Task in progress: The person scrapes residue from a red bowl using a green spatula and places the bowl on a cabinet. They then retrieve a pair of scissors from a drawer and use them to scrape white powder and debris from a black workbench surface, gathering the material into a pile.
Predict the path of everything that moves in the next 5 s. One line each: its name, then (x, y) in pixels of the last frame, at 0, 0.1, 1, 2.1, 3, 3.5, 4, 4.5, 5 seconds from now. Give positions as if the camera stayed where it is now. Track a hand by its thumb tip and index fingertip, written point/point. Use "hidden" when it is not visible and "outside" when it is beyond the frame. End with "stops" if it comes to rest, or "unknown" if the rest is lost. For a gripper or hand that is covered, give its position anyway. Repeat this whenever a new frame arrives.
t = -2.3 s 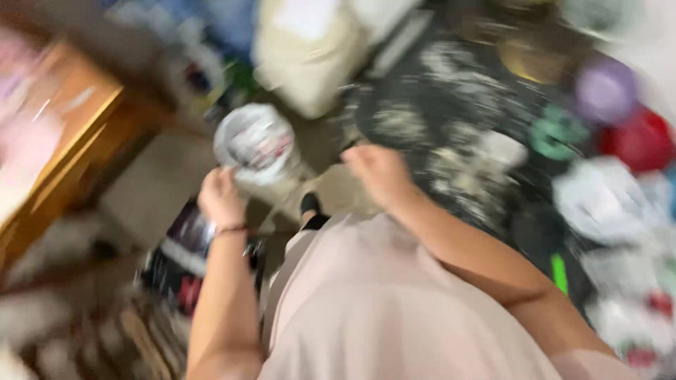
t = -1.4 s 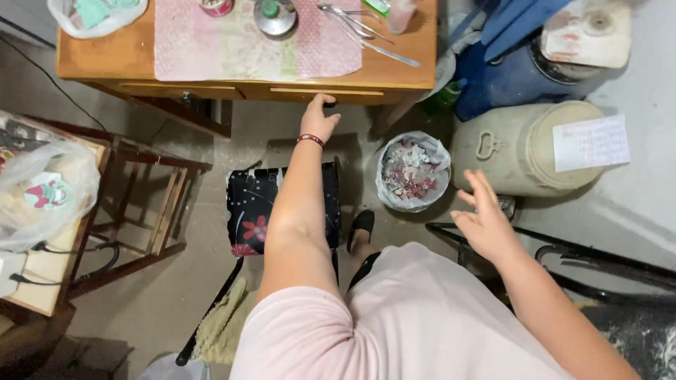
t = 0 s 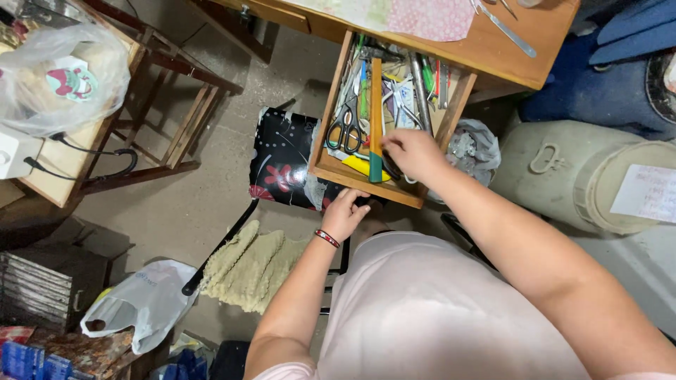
wooden desk drawer: (387, 118) (388, 118) (385, 121) (447, 90) hidden hidden hidden hidden hidden
left hand: (366, 208)/(366, 196) (366, 207)/(366, 196) (366, 212)/(365, 198) (458, 169)/(453, 134) outside outside outside outside outside
right hand: (386, 145)/(381, 141) (357, 127)/(350, 118) (335, 75)/(342, 81) outside outside outside outside outside outside

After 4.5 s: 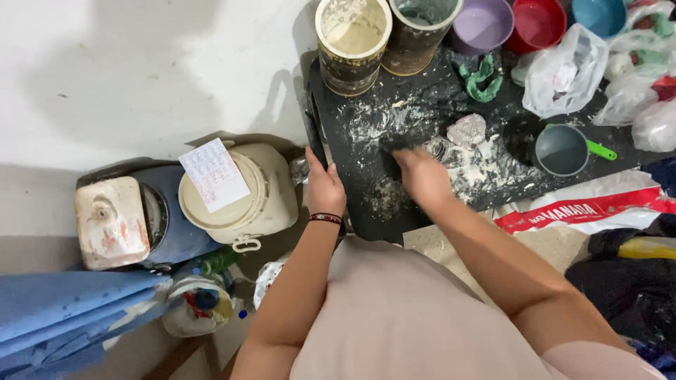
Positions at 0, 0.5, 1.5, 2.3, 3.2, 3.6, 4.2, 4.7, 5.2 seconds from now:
small dark-handled knife: (393, 151) (413, 137) (393, 111) (399, 116) (437, 170) (513, 160) (505, 168) stops
left hand: (330, 165)/(306, 149) (330, 164)/(306, 147) (331, 169)/(304, 149) (328, 169)/(305, 150) (393, 156)/(386, 155) (384, 137)/(370, 142) (357, 175)/(354, 164) stops
right hand: (397, 161)/(394, 158) (415, 149)/(415, 145) (397, 121)/(398, 114) (403, 123)/(399, 120) (447, 177)/(449, 171) (514, 187)/(515, 164) (393, 108)/(435, 87) (373, 99)/(414, 70) (364, 115)/(393, 77)

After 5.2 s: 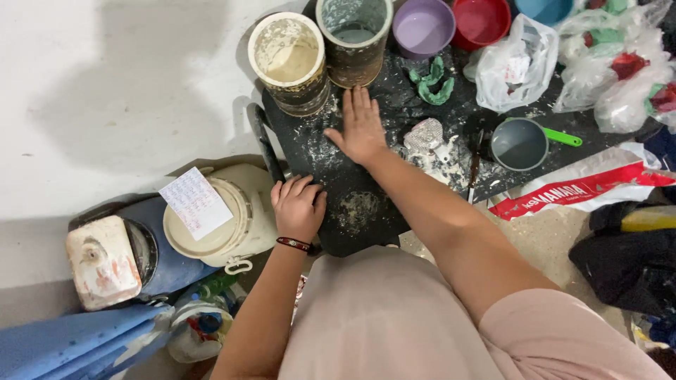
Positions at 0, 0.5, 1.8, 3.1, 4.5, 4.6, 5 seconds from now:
green dental impression: (428, 77) (428, 77) (429, 76) (516, 157) (416, 167) (408, 170) (398, 170)
green dental impression: (436, 96) (436, 96) (436, 96) (436, 96) (436, 96) (436, 96) (414, 108)
left hand: (323, 191)/(319, 187) (323, 191)/(318, 187) (405, 88)/(404, 66) (491, 144)/(496, 124) (391, 168)/(393, 161) (386, 169)/(386, 164) (376, 171)/(379, 165)
right hand: (321, 133)/(346, 92) (336, 147)/(330, 127) (477, 186)/(474, 172) (529, 174)/(558, 130) (476, 142)/(459, 132) (464, 130)/(446, 123) (415, 109)/(403, 101)

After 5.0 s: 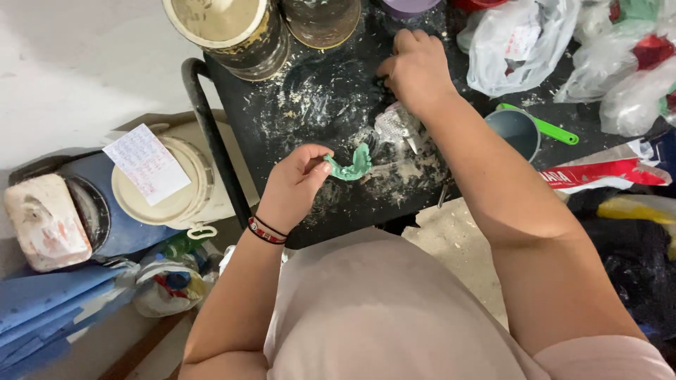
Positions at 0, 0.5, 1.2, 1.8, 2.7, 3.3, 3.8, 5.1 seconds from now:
green dental impression: (350, 169) (349, 118) (401, 48) (411, 56) stops
green dental impression: (389, 80) (406, 66) (431, 65) (435, 74) stops
left hand: (325, 166)/(332, 156) (330, 117)/(331, 110) (382, 35)/(380, 29) (225, 88)/(211, 75) (235, 53)/(204, 40) (226, 229)/(234, 227) (299, 238)/(318, 230) (197, 335)/(176, 333)
right hand: (390, 81)/(377, 70) (406, 56)/(400, 39) (435, 83)/(445, 66) (299, 155)/(313, 113) (239, 155)/(240, 97) (280, 136)/(263, 122) (277, 174)/(262, 182) (148, 353)/(141, 345)

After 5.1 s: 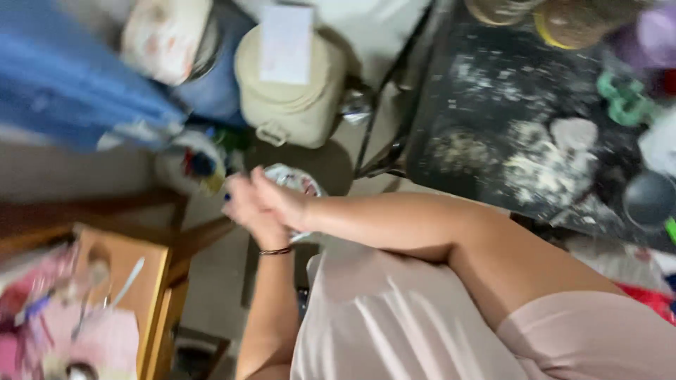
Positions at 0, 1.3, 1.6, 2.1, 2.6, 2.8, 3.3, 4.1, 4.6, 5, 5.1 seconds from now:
small dark-handled knife: (579, 198) (587, 209) (486, 183) (500, 149) (467, 181) (486, 146) (460, 161) (463, 188) (499, 155) (505, 150) (505, 168)
left hand: (254, 203)/(239, 188) (425, 99)/(417, 63) (428, 98)/(422, 61) (424, 93)/(415, 60) stops
right hand: (251, 175)/(237, 168) (557, 224)/(576, 211) (484, 202)/(486, 189) (481, 167)/(482, 161) (471, 188)/(467, 177) (475, 165)/(473, 154) (460, 172)/(458, 160) (466, 200)/(462, 190) (486, 173)/(484, 161) (497, 172)/(496, 162) (493, 184)/(489, 174)

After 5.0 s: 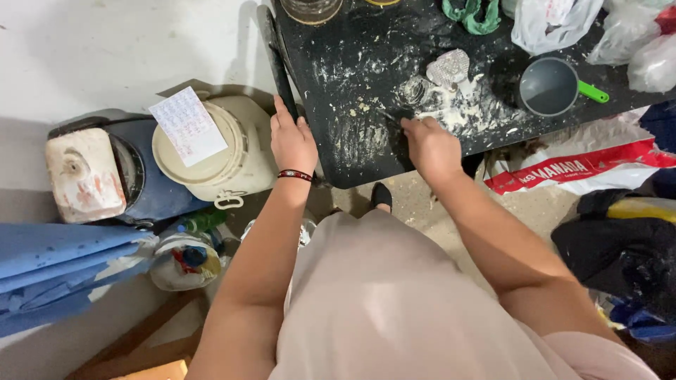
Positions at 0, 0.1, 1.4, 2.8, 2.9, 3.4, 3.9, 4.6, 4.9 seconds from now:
small dark-handled knife: (396, 120) (406, 135) (390, 139) (367, 156) (358, 116) (388, 133) (443, 155) (431, 129) (428, 127)
right hand: (406, 140)/(401, 131) (408, 151)/(402, 144) (402, 151)/(398, 147) (383, 157)/(371, 152) (372, 131)/(365, 127) (397, 143)/(389, 137) (446, 165)/(440, 156) (437, 138)/(432, 133) (438, 119)/(431, 122)

